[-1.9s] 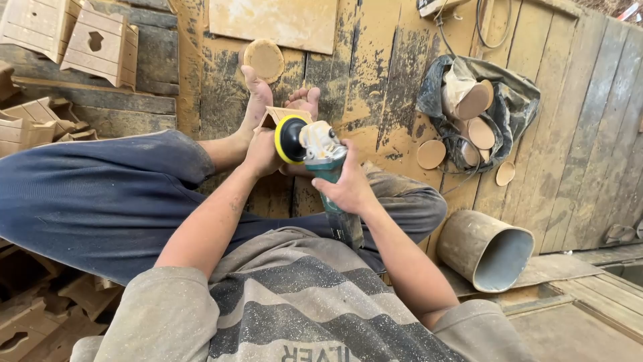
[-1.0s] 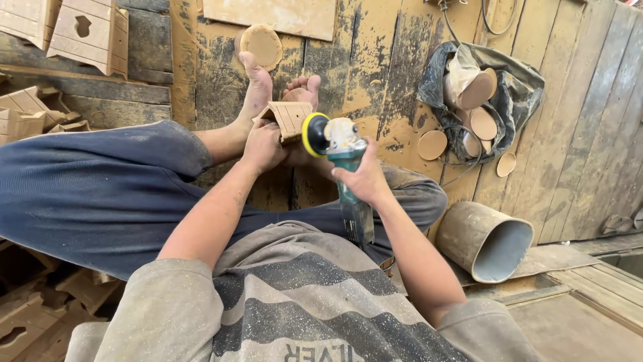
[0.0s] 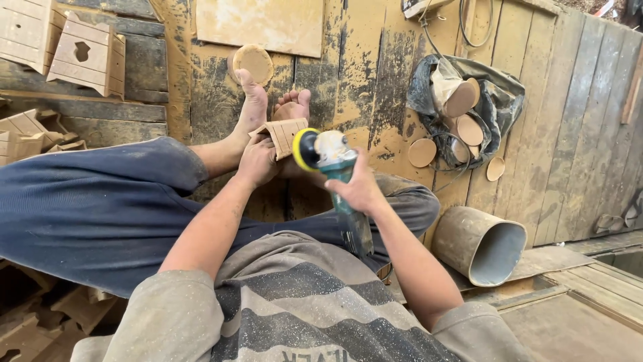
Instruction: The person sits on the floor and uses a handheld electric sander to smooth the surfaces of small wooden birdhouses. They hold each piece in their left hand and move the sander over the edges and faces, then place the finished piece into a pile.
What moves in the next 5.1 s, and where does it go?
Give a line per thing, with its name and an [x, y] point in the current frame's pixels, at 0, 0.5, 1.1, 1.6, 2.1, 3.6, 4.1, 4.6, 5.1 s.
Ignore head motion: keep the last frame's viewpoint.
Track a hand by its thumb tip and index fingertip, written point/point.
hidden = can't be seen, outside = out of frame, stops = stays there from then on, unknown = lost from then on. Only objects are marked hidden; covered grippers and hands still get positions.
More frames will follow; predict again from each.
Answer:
teal electric sander with yellow pad: [340, 171] [359, 168] [347, 166] [324, 155] [340, 159] [327, 181] [365, 173] [355, 178] [323, 161]
small wooden birdhouse: [282, 137] [287, 136] [282, 122] [272, 119] [279, 125] [283, 134] [291, 136] [285, 127] [270, 122]
left hand: [289, 161]/[281, 157] [307, 172]/[290, 142] [295, 146]/[281, 123] [289, 148]/[280, 140] [293, 149]/[281, 146] [285, 161]/[275, 159] [304, 162]/[285, 142] [295, 146]/[285, 126] [288, 151]/[283, 146]
right hand: [327, 184]/[351, 150] [345, 172]/[373, 147] [329, 172]/[362, 142] [308, 166]/[339, 127] [327, 167]/[356, 134] [314, 198]/[338, 157] [349, 180]/[376, 155] [340, 184]/[372, 155] [309, 173]/[336, 132]

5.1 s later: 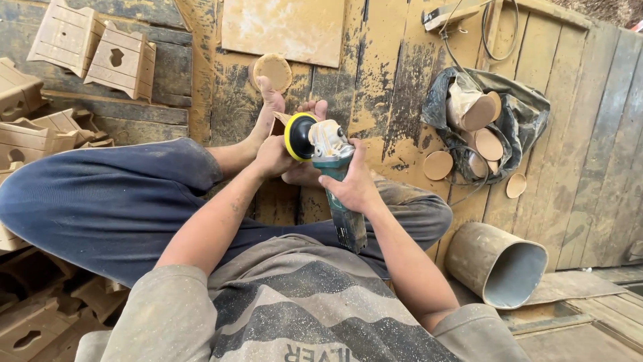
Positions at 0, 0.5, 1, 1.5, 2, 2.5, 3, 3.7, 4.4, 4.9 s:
teal electric sander with yellow pad: [334, 168] [369, 169] [346, 178] [339, 189] [369, 178] [354, 188] [338, 197] [373, 198] [357, 168] [377, 177]
small wooden birdhouse: [284, 128] [303, 136] [291, 138] [295, 142] [305, 144] [301, 147] [304, 147] [301, 150] [289, 133] [213, 29]
left hand: [300, 157]/[296, 151] [303, 157]/[297, 150] [303, 169]/[299, 163] [309, 170]/[298, 163] [307, 167]/[298, 164] [308, 172]/[298, 166] [305, 170]/[296, 169] [306, 159]/[297, 143] [295, 147]/[289, 122] [231, 60]/[204, 30]
right hand: [318, 179]/[348, 140] [354, 170]/[386, 149] [330, 184]/[360, 150] [323, 201]/[352, 162] [355, 182]/[386, 158] [338, 197]/[365, 163] [327, 212]/[351, 171] [355, 202]/[388, 175] [336, 178]/[373, 138] [365, 180]/[396, 154]

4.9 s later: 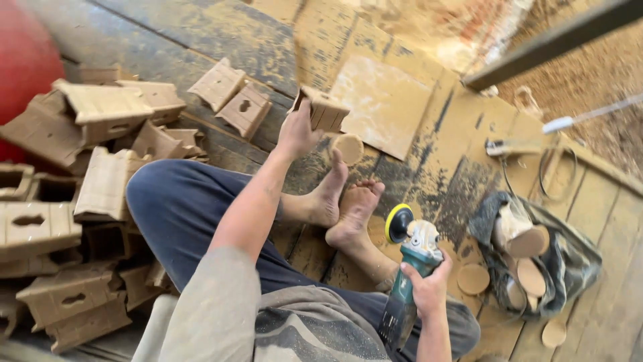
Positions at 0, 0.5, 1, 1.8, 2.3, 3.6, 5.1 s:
teal electric sander with yellow pad: [415, 264] [401, 254] [404, 275] [404, 261] [382, 239] [389, 251] [388, 262]
small wooden birdhouse: [323, 110] [271, 67] [283, 91] stops
small wooden birdhouse: [245, 110] [245, 110] [243, 108] [355, 201] [344, 193] [350, 199] [345, 209]
left hand: [322, 131]/[311, 106] [277, 86]/[249, 61] [256, 122]/[249, 129] [351, 215]/[345, 190] [351, 221]/[358, 206] [364, 223]/[371, 198] [337, 231]/[332, 224]
right hand: [403, 264]/[438, 249] [389, 259]/[418, 238] [391, 279]/[425, 254] [385, 261]/[424, 240] [364, 241]/[399, 214] [374, 251]/[407, 231] [375, 265]/[406, 241]

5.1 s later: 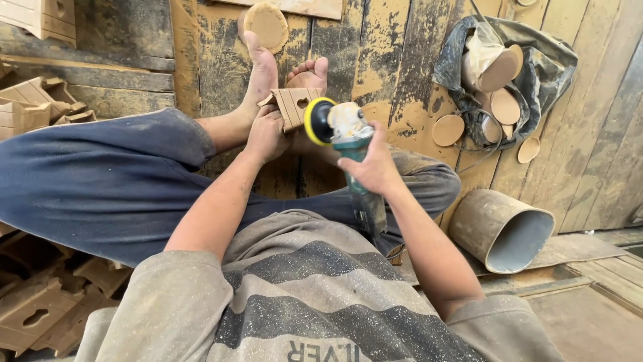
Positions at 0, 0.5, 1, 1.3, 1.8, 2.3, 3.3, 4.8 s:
teal electric sander with yellow pad: [354, 153] [331, 163] [355, 151] [340, 161] [374, 156] [352, 135] [369, 134] [341, 157]
small wooden birdhouse: [294, 107] [296, 103] [297, 110] [293, 108] [296, 111] [286, 95] [294, 101] [290, 103]
left hand: [295, 135]/[287, 130] [291, 130]/[285, 132] [294, 133]/[287, 134] [292, 132]/[287, 132] [296, 119]/[292, 107] [302, 121]/[295, 96] [297, 125]/[291, 115] [295, 135]/[290, 128]
right hand: [339, 161]/[367, 122] [318, 178]/[343, 132] [339, 163]/[369, 126] [328, 172]/[350, 128] [359, 159]/[394, 132] [333, 144]/[369, 104] [354, 137]/[386, 111] [326, 167]/[355, 122]

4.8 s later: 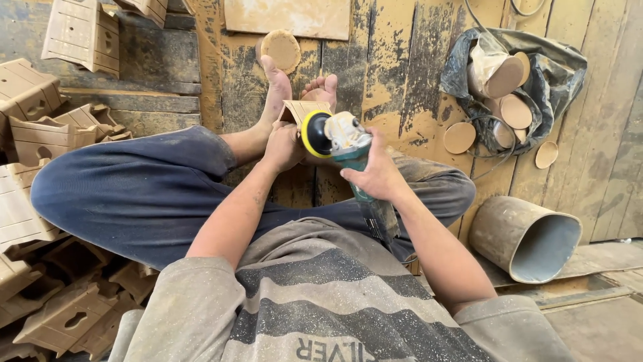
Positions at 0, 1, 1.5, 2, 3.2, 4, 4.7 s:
teal electric sander with yellow pad: [354, 162] [383, 158] [361, 166] [383, 179] [357, 137] [353, 152] [345, 157]
left hand: [310, 147]/[305, 141] [313, 149]/[305, 143] [310, 147]/[305, 146] [307, 132]/[295, 119] [317, 134]/[308, 120] [311, 143]/[308, 137] [310, 145]/[301, 138]
right hand: [339, 172]/[365, 129] [367, 165]/[397, 133] [348, 176]/[370, 137] [369, 183]/[398, 158] [342, 145]/[370, 109] [339, 164]/[366, 124] [333, 173]/[359, 128]

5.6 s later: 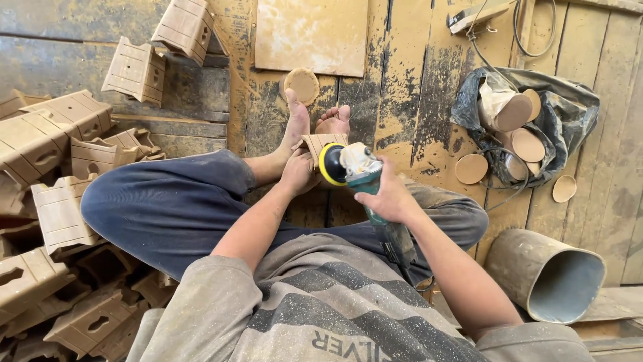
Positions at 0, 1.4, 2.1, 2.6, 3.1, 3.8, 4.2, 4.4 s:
teal electric sander with yellow pad: [367, 185] [398, 184] [355, 168] [364, 166] [377, 168] [386, 167] [360, 182] [378, 175]
small wooden birdhouse: [320, 148] [322, 140] [303, 134] [311, 136] [318, 138] [321, 140] stops
left hand: [320, 172]/[315, 169] [327, 159]/[313, 128] [329, 159]/[323, 146] [328, 163]/[320, 156] [329, 159]/[323, 155] [325, 165]/[319, 155] [323, 169]/[316, 166] [328, 167]/[319, 164]
right hand: [354, 196]/[375, 159] [383, 191]/[414, 162] [342, 177]/[368, 140] [350, 174]/[376, 141] [366, 175]/[391, 145] [372, 171]/[399, 144] [348, 192]/[372, 157] [365, 184]/[390, 153]

